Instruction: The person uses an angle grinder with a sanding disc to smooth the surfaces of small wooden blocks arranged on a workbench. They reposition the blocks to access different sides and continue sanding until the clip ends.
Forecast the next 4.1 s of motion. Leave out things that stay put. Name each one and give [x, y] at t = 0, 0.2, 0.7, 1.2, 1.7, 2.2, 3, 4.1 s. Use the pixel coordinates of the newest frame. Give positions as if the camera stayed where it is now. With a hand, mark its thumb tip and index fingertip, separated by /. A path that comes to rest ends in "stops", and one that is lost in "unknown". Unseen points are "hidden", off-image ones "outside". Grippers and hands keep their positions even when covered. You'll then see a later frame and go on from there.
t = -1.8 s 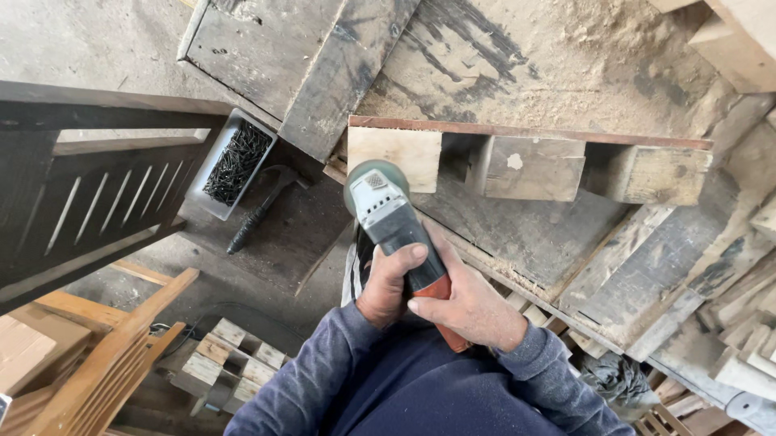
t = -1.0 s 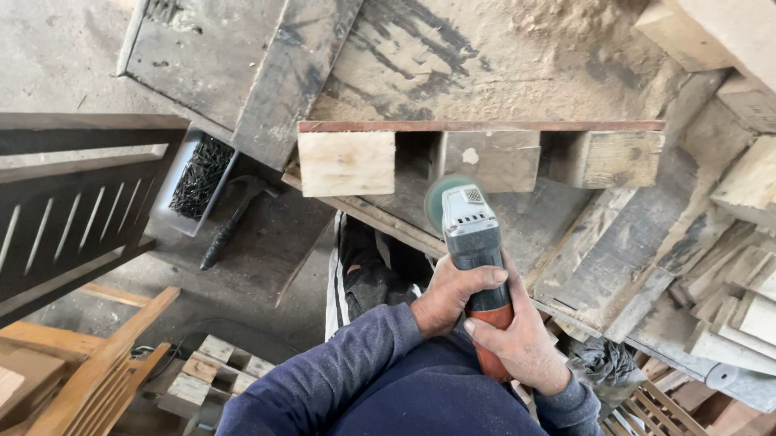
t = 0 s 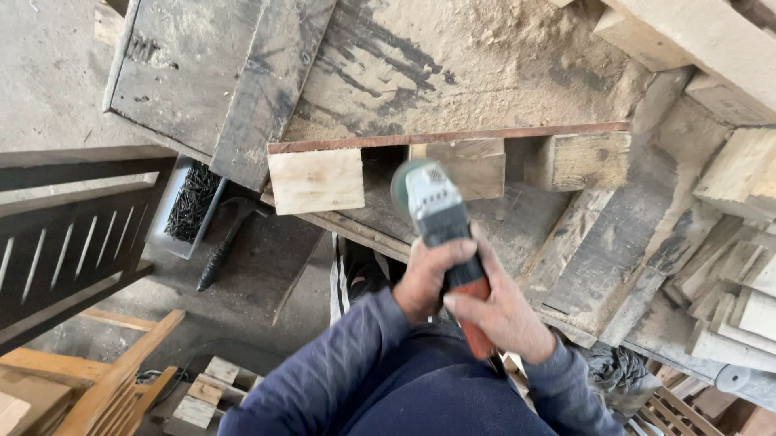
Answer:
grey and orange angle grinder: [446, 236] [439, 242] [455, 225] [464, 211] [448, 199] [472, 215] [481, 204] [491, 226]
left hand: [465, 247]/[469, 234] [460, 254]/[464, 241] [476, 238]/[478, 227] [482, 217]/[487, 210] [465, 205]/[473, 200] [491, 223]/[495, 213] [499, 216]/[503, 211] [512, 241]/[515, 233]
right hand: [449, 301]/[471, 225] [444, 309]/[464, 231] [457, 292]/[481, 217] [465, 273]/[488, 201] [456, 265]/[477, 190] [472, 280]/[496, 203] [478, 269]/[502, 200] [487, 289]/[517, 221]

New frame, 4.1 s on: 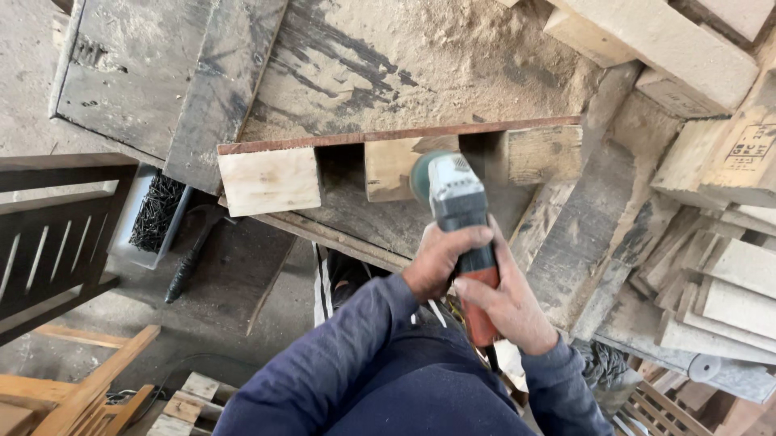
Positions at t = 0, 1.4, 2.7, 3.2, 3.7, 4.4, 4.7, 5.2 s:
grey and orange angle grinder: [463, 223] [477, 241] [420, 262] [460, 260] [484, 255] [450, 250] [469, 249] [458, 240]
left hand: [483, 236]/[487, 229] [499, 236]/[501, 225] [438, 271]/[438, 252] [480, 272]/[481, 255] [504, 270]/[505, 254] [468, 260]/[471, 246] [486, 260]/[488, 245] [477, 252]/[478, 240]
right hand: [462, 285]/[489, 217] [473, 290]/[498, 220] [432, 321]/[439, 241] [464, 317]/[480, 247] [475, 317]/[506, 246] [450, 311]/[477, 236] [465, 307]/[494, 236] [455, 307]/[485, 228]

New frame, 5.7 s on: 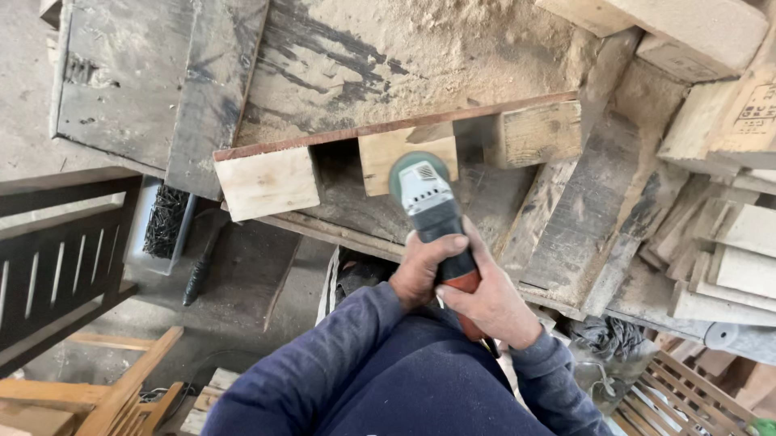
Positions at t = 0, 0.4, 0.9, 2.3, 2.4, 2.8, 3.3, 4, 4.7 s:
grey and orange angle grinder: [440, 230] [494, 224] [415, 201] [582, 182] [588, 180] [616, 174] [567, 190] [587, 190] [574, 193]
left hand: [460, 243]/[462, 232] [512, 239]/[518, 228] [436, 206]/[442, 199] [609, 190]/[600, 188] [620, 188]/[612, 184] [645, 183]/[635, 181] [597, 199]/[586, 194] [621, 197]/[608, 191] [605, 201]/[594, 199]
right hand: [443, 294]/[469, 218] [476, 282]/[512, 227] [420, 267]/[442, 188] [576, 236]/[603, 179] [583, 236]/[612, 176] [607, 223]/[640, 175] [566, 247]/[587, 184] [579, 244]/[614, 189] [568, 248]/[590, 202]

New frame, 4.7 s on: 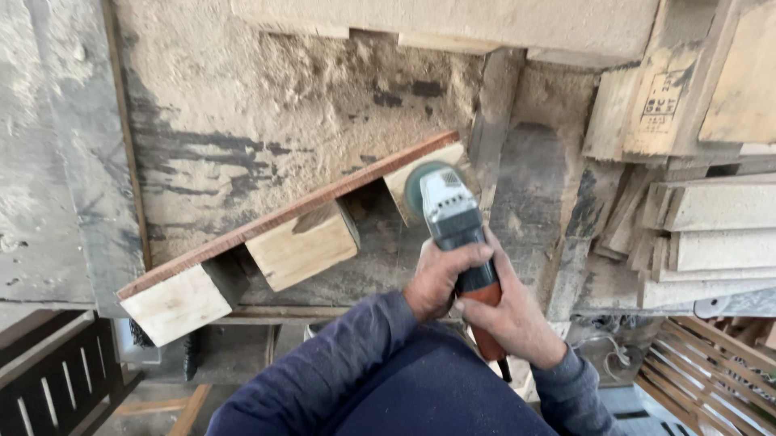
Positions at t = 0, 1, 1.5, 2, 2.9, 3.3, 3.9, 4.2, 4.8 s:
grey and orange angle grinder: [461, 239] [457, 266] [426, 249] [428, 254] [436, 280] [448, 285] [474, 285] [493, 274] [518, 270]
left hand: [483, 252]/[483, 239] [482, 275]/[484, 260] [450, 259]/[451, 247] [454, 272]/[456, 260] [457, 281]/[459, 264] [469, 286]/[471, 268] [495, 300]/[494, 278] [515, 291]/[510, 263] [539, 289]/[537, 265]
right hand: [462, 304]/[488, 234] [455, 327]/[481, 250] [435, 311]/[450, 244] [437, 325]/[453, 251] [440, 341]/[452, 266] [449, 337]/[470, 261] [471, 339]/[492, 264] [488, 327]/[515, 255] [509, 321]/[537, 252]

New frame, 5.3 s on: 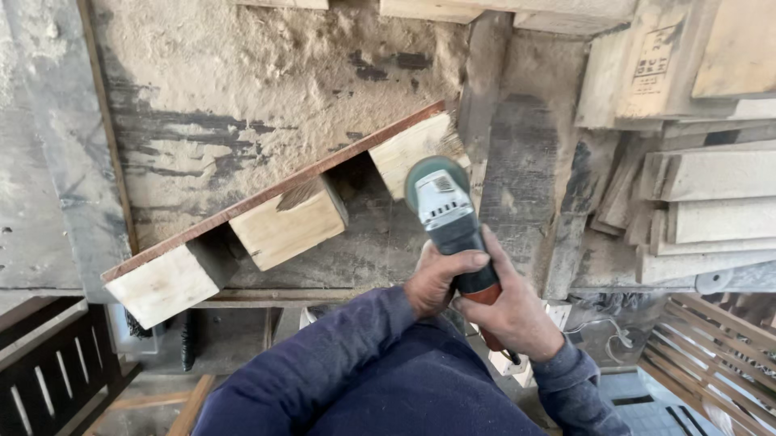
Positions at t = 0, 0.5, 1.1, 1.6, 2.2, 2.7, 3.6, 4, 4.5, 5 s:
grey and orange angle grinder: [458, 243] [468, 232] [495, 205] [448, 215] [463, 206] [470, 193] [473, 174] [481, 191] [471, 197] [459, 197]
left hand: [481, 257]/[483, 239] [489, 244]/[490, 223] [515, 217]/[517, 202] [468, 234]/[471, 225] [488, 208]/[489, 196] [497, 198]/[496, 187] [495, 181]/[496, 177] [499, 204]/[501, 198] [492, 208]/[497, 201] [480, 210]/[485, 200]
right hand: [460, 304]/[488, 222] [467, 286]/[498, 212] [486, 261]/[525, 187] [447, 286]/[467, 220] [458, 264]/[483, 191] [469, 260]/[487, 215] [472, 241]/[490, 192] [476, 255]/[495, 210] [459, 262]/[497, 186] [441, 257]/[474, 207]

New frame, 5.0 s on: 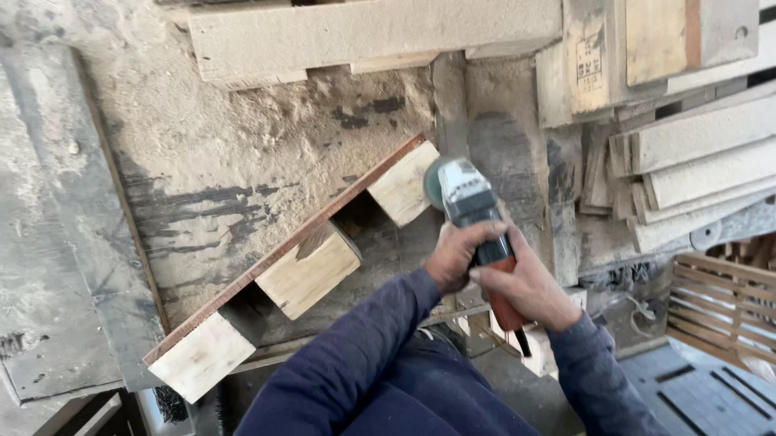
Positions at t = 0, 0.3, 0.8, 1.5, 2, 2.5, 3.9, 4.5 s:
grey and orange angle grinder: [475, 219] [472, 216] [478, 202] [476, 200] [484, 184] [487, 211] [487, 241] [480, 234]
left hand: [497, 226]/[498, 216] [490, 219]/[492, 211] [497, 214]/[500, 207] [498, 209]/[497, 199] [507, 190]/[504, 183] [511, 214]/[507, 206] [512, 250]/[508, 236] [502, 243]/[499, 229]
right hand: [475, 274]/[489, 224] [469, 268]/[490, 207] [475, 256]/[499, 198] [484, 256]/[502, 183] [489, 241]/[509, 172] [492, 263]/[507, 199] [498, 294]/[504, 219] [487, 290]/[499, 214]

